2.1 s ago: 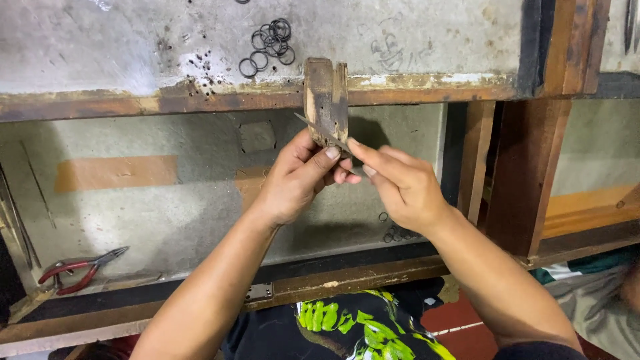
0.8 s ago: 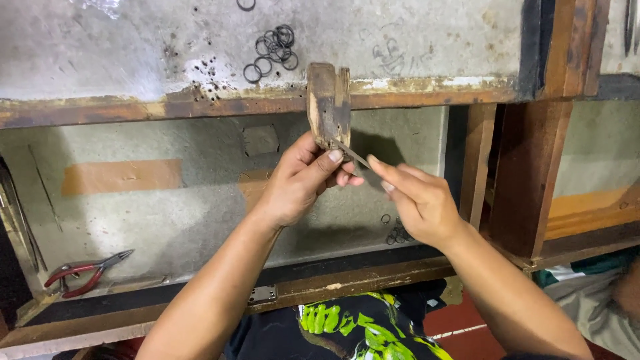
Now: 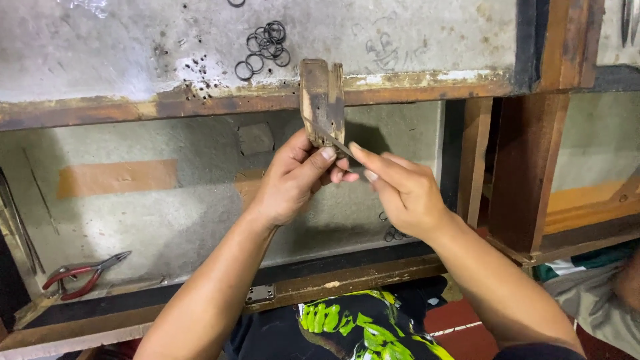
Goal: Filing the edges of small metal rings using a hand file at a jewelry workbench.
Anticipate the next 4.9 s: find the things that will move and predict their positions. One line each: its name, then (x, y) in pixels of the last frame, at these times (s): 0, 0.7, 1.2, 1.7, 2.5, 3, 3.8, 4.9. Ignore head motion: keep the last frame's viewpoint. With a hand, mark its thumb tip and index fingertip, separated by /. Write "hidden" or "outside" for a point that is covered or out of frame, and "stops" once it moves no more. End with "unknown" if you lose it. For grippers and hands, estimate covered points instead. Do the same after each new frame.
metal hand file: (346, 150) (377, 178) (396, 204) (400, 204) (398, 216) (397, 235) (391, 212) (384, 194)
small dark metal ring: (335, 152) (355, 197) (365, 213) (364, 216) (364, 224) (367, 229) (359, 216) (356, 211)
left hand: (334, 149)/(339, 147) (344, 194)/(357, 188) (354, 210)/(363, 206) (350, 210)/(364, 207) (355, 218)/(362, 218) (359, 225)/(366, 216) (358, 211)/(365, 204) (355, 212)/(361, 205)
right hand: (371, 172)/(354, 150) (355, 205)/(350, 193) (360, 218)/(360, 215) (361, 217)/(362, 218) (370, 237)/(369, 233) (366, 240)/(373, 233) (361, 227)/(371, 221) (367, 213)/(363, 203)

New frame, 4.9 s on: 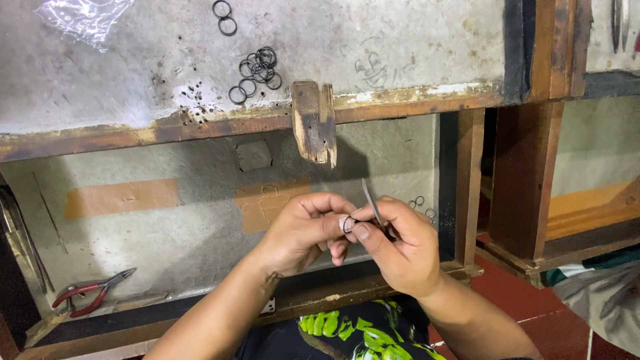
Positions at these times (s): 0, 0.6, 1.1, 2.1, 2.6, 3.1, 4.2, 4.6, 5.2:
metal hand file: (375, 208) (388, 210) (392, 227) (366, 214) (358, 168) (342, 160) (340, 157) (340, 153) (327, 159)
small dark metal ring: (349, 225) (354, 210) (359, 222) (350, 208) (340, 185) (336, 175) stops
left hand: (349, 225)/(354, 218) (347, 213)/(357, 208) (350, 220)/(360, 217) (341, 211)/(348, 200) (329, 187)/(339, 182) (328, 176)/(329, 177) (328, 171)/(331, 164) stops
right hand: (359, 227)/(355, 217) (356, 217)/(359, 214) (360, 231)/(369, 227) (359, 211)/(356, 204) (379, 190)/(364, 179) (363, 176)/(356, 178) (340, 167)/(342, 167) (356, 160)/(343, 167) (349, 158)/(345, 165)

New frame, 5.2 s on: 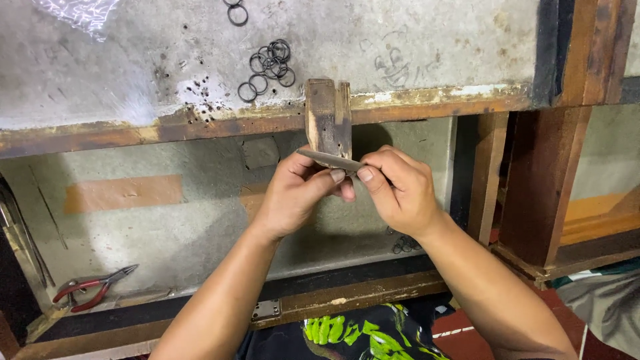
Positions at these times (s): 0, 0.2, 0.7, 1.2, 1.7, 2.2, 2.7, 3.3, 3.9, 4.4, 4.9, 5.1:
metal hand file: (340, 163) (340, 164) (331, 165) (340, 165) (381, 167) (360, 167) (338, 166) (336, 167) (346, 166) (371, 188) (387, 232) (392, 227)
small dark metal ring: (348, 174) (348, 174) (348, 175) (349, 175) (348, 172) (348, 175) (348, 175) (347, 176) (348, 175) (357, 206) (363, 229) (361, 229)
left hand: (343, 175)/(346, 165) (341, 173)/(347, 164) (342, 173)/(346, 163) (341, 172)/(345, 161) (342, 171)/(345, 159) (339, 173)/(343, 159) (339, 174)/(344, 161) (338, 172)/(345, 161) (339, 172)/(344, 161) (343, 203)/(350, 198) (358, 227)/(367, 223) (361, 229)/(367, 229)
right hand: (364, 163)/(359, 169) (365, 162)/(358, 172) (362, 159)/(355, 169) (370, 162)/(365, 168) (398, 165)/(391, 177) (381, 165)/(381, 173) (366, 162)/(363, 169) (363, 161)/(362, 171) (370, 161)/(366, 171) (353, 215)/(356, 199) (362, 238)/(371, 233) (362, 236)/(371, 230)

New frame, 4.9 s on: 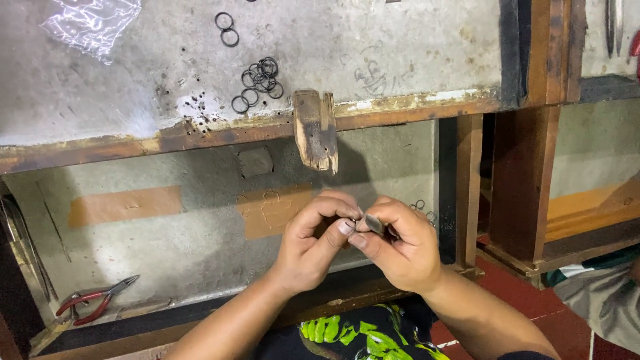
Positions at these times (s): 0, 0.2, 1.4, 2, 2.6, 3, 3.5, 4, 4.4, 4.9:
metal hand file: (375, 225) (379, 221) (333, 163) (364, 181) (331, 162) (374, 177) (330, 165) (324, 160) (366, 174) (351, 172)
small dark metal ring: (352, 223) (350, 224) (340, 177) stops
left hand: (347, 221)/(355, 217) (350, 222)/(356, 223) (339, 179)/(339, 186) stops
right hand: (352, 232)/(361, 227) (352, 230)/(360, 224) (362, 185)/(355, 175) (383, 197)/(376, 186) (362, 177)/(353, 167) (398, 193)/(387, 184) (362, 176)/(351, 169) (360, 169)/(348, 161) (389, 182)/(379, 175) (377, 181)/(368, 174)

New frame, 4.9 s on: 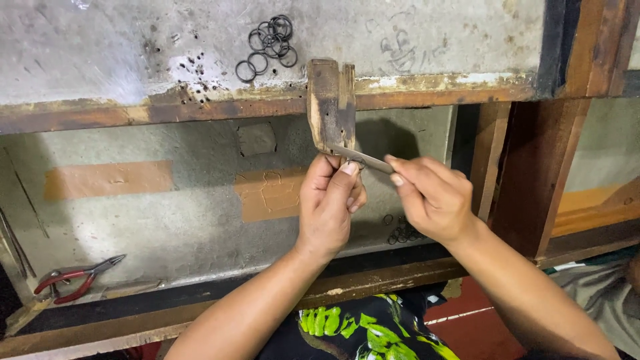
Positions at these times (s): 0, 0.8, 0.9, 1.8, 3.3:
metal hand file: (366, 160) (382, 156) (359, 153) (368, 160) (393, 159)
right hand: (394, 172)/(384, 164) (409, 169)/(396, 158) (388, 167)/(379, 156) (395, 172)/(386, 163) (417, 177)/(410, 169)

